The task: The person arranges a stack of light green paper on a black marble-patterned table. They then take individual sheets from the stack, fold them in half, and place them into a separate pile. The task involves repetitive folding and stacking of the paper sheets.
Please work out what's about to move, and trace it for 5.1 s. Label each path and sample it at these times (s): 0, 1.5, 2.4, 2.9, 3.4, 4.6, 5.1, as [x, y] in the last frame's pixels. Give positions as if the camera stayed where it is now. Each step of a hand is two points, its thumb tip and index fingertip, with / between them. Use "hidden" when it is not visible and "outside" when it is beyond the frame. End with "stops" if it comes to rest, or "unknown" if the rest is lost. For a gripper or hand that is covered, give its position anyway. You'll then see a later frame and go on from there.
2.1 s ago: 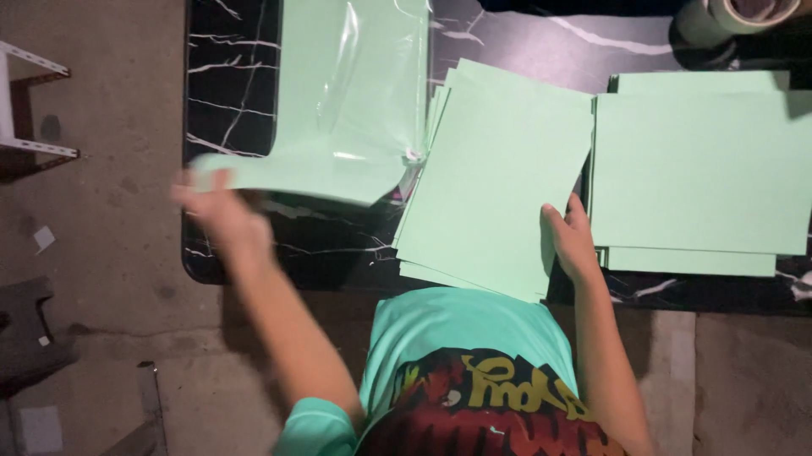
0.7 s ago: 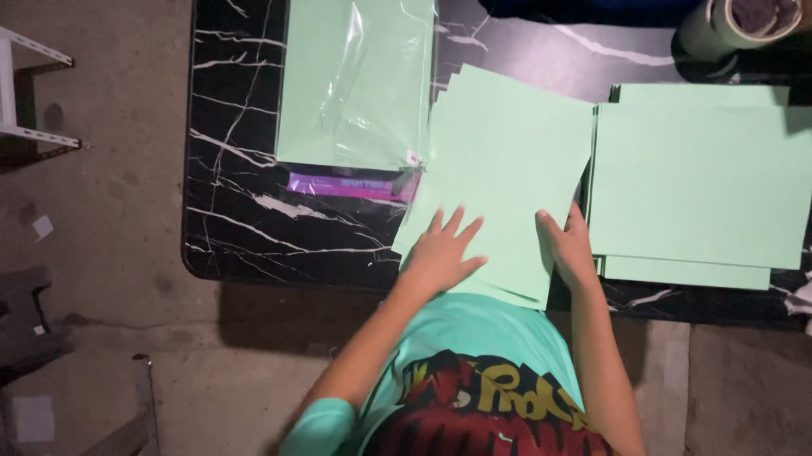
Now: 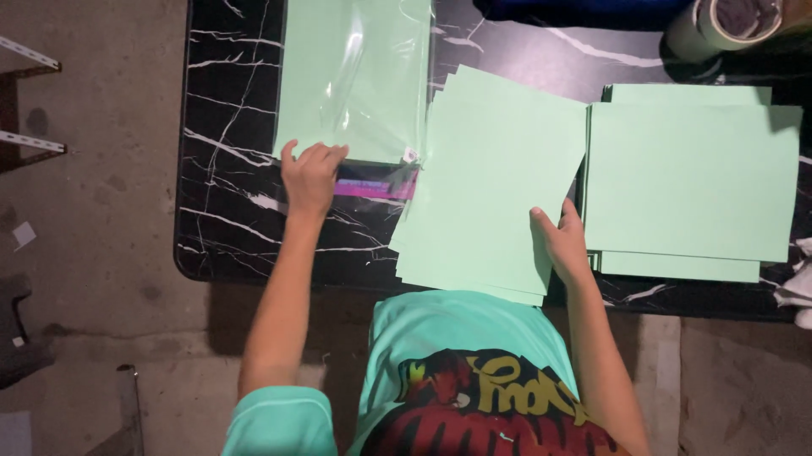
light green paper sheet: [351, 79] [447, 174] [489, 198] hidden hidden hidden hidden
light green paper sheet: hidden hidden hidden hidden [348, 92] [496, 200] [495, 202]
left hand: [341, 151]/[346, 148] [469, 132]/[463, 127] [326, 166]/[304, 146] [350, 176]/[355, 165] [347, 176]/[345, 173] [520, 128]/[529, 104] [350, 188]/[344, 157]
right hand: [534, 209]/[544, 193] [542, 215]/[547, 198] [538, 208]/[545, 203] [538, 208]/[538, 200] [550, 206]/[541, 201] [565, 203]/[543, 200] [545, 216]/[549, 200]

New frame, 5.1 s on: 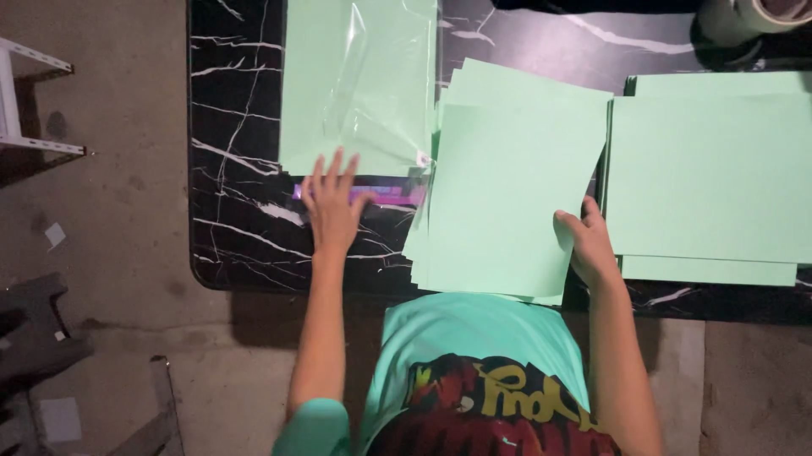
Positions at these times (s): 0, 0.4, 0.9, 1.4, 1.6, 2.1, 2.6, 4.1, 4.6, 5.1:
stack of light green paper: [510, 184] [507, 185] [510, 182] [512, 183] [511, 181] [513, 180] [514, 181] [503, 207] [662, 172] [722, 157]
light green paper sheet: hidden [354, 87] [354, 99] [355, 108] [352, 109] [356, 106] [356, 100] [495, 204] hidden hidden
left hand: [359, 190]/[352, 160] [365, 176]/[373, 166] [363, 185]/[356, 182] [372, 193]/[370, 183] [356, 176]/[357, 169] [366, 191]/[359, 197] [370, 180]/[365, 177] [558, 132]/[567, 107] [446, 181]/[426, 112] [426, 190]/[401, 126]
right hand: [559, 214]/[565, 197] [557, 213]/[561, 195] [558, 213]/[561, 195] [558, 213]/[561, 195] [559, 212]/[562, 193] [561, 211]/[563, 193] [562, 211]/[564, 194] [550, 216]/[548, 207] [704, 233]/[729, 213] [779, 280]/outside

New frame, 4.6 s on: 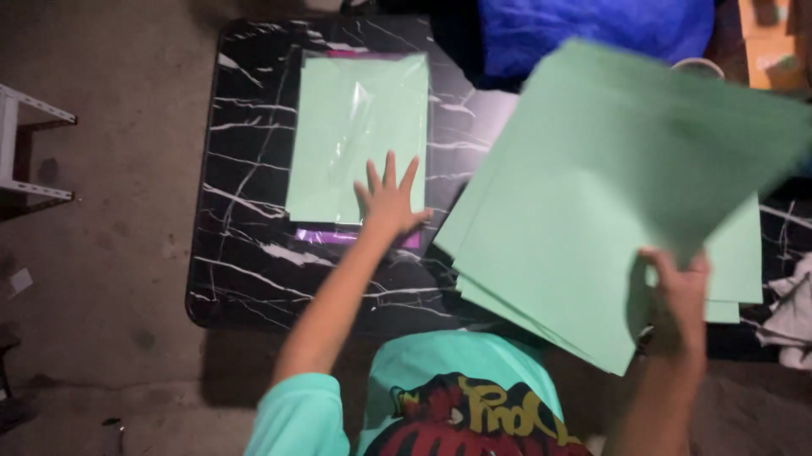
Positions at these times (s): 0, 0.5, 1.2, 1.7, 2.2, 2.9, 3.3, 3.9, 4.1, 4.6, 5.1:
stack of light green paper: [609, 203] [651, 184] [551, 164] [551, 157] [559, 132] [567, 124] [566, 107] [548, 108] [551, 126] [546, 139] [520, 144]
left hand: [431, 216]/[413, 157] [414, 223]/[392, 167] [447, 182]/[449, 183] [456, 170]/[452, 157] [474, 149]/[466, 135] [510, 110]/[481, 81] [469, 70]/[470, 75] [501, 110]/[463, 92] [493, 106]/[441, 79] [453, 92]/[450, 89] [438, 93]/[442, 80]
right hand: [648, 250]/[663, 233] [708, 276]/[743, 251] [564, 208]/[560, 210] [568, 193]/[578, 182] [581, 168]/[601, 137] [701, 113]/[679, 110] [668, 110]/[688, 82] [612, 135]/[627, 106] [648, 134]/[645, 113] [680, 125]/[661, 132] [620, 143]/[648, 111]

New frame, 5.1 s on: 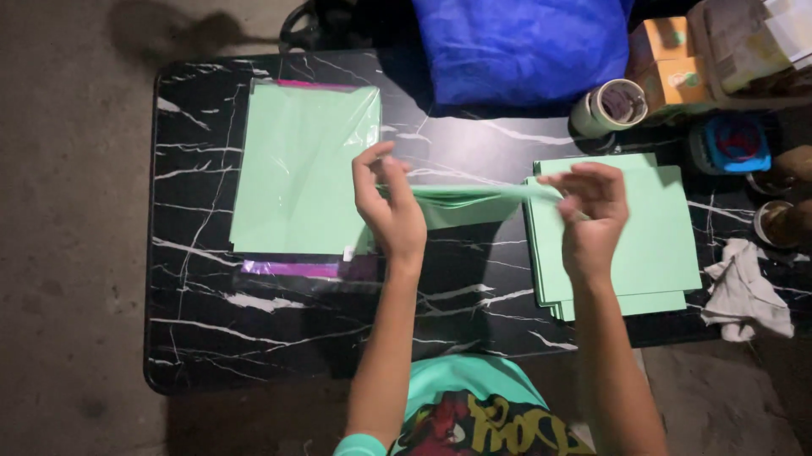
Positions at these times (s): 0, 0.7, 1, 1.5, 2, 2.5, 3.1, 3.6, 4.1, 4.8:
stack of light green paper: [472, 203] [496, 206] [491, 188] [512, 198] [504, 207] [501, 205] [489, 217] [449, 259] [449, 268] [448, 268]
left hand: [391, 160]/[393, 147] [428, 191]/[427, 188] [449, 198]/[429, 172] [444, 182]/[454, 182] [439, 195]/[434, 174] [443, 209]/[432, 196] [426, 236]/[419, 237] [412, 293]/[398, 284] [393, 261]/[383, 253] [382, 266]/[381, 262]
right hand: [558, 198]/[577, 170] [552, 191]/[552, 176] [531, 198]/[540, 168] [592, 196]/[563, 185] [571, 216]/[557, 186] [539, 218]/[526, 214] [487, 235]/[492, 230] [480, 308]/[479, 298] [475, 320]/[487, 303] [432, 214]/[438, 187]

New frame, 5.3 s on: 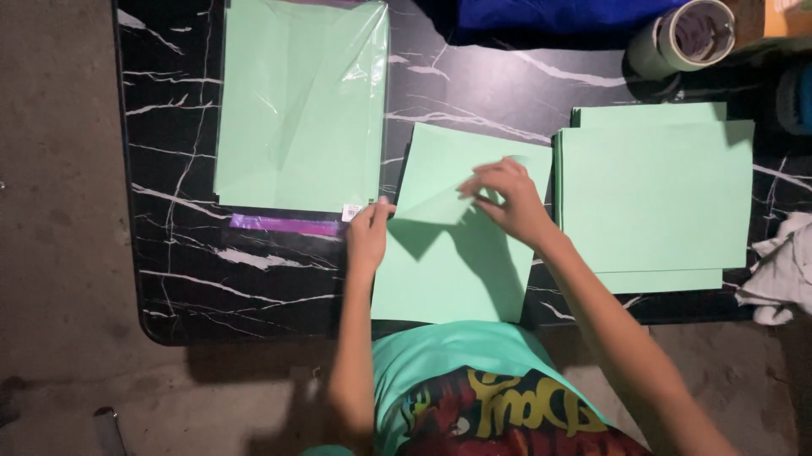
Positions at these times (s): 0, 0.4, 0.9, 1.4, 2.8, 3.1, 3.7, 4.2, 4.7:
stack of light green paper: [457, 228] [463, 227] [468, 226] stops
left hand: [384, 200]/[392, 208] [403, 213]/[392, 209] [408, 222]/[406, 211] [409, 215]/[405, 204] [417, 201]/[393, 167] [423, 210]/[422, 194] [440, 178]/[399, 138] [427, 176]/[420, 167] [447, 195]/[440, 160]
right hand: [470, 206]/[465, 195] [476, 201]/[478, 190] [462, 189]/[457, 161] [487, 195]/[480, 188] [486, 207]/[486, 192] [477, 195]/[485, 153] [514, 211]/[504, 195] [503, 209]/[501, 198] [482, 203]/[465, 186]

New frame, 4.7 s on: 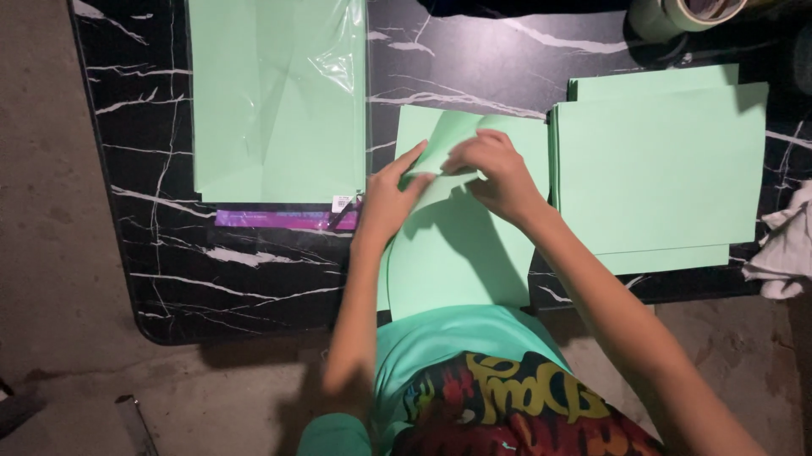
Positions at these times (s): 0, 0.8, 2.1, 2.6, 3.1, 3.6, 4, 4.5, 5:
left hand: [434, 177]/[425, 140] [403, 187]/[413, 168] [413, 184]/[408, 173] [428, 203]/[421, 164] [444, 206]/[447, 194] [423, 154]/[392, 118] [423, 152]/[410, 135] [411, 155]/[409, 148] [421, 163]/[417, 152]
right hand: [471, 185]/[451, 169] [456, 176]/[446, 140] [467, 191]/[466, 141] [488, 194]/[473, 175] [491, 185]/[488, 159] [518, 211]/[499, 194] [508, 209]/[493, 194] [463, 175]/[458, 120] [467, 174]/[462, 157]

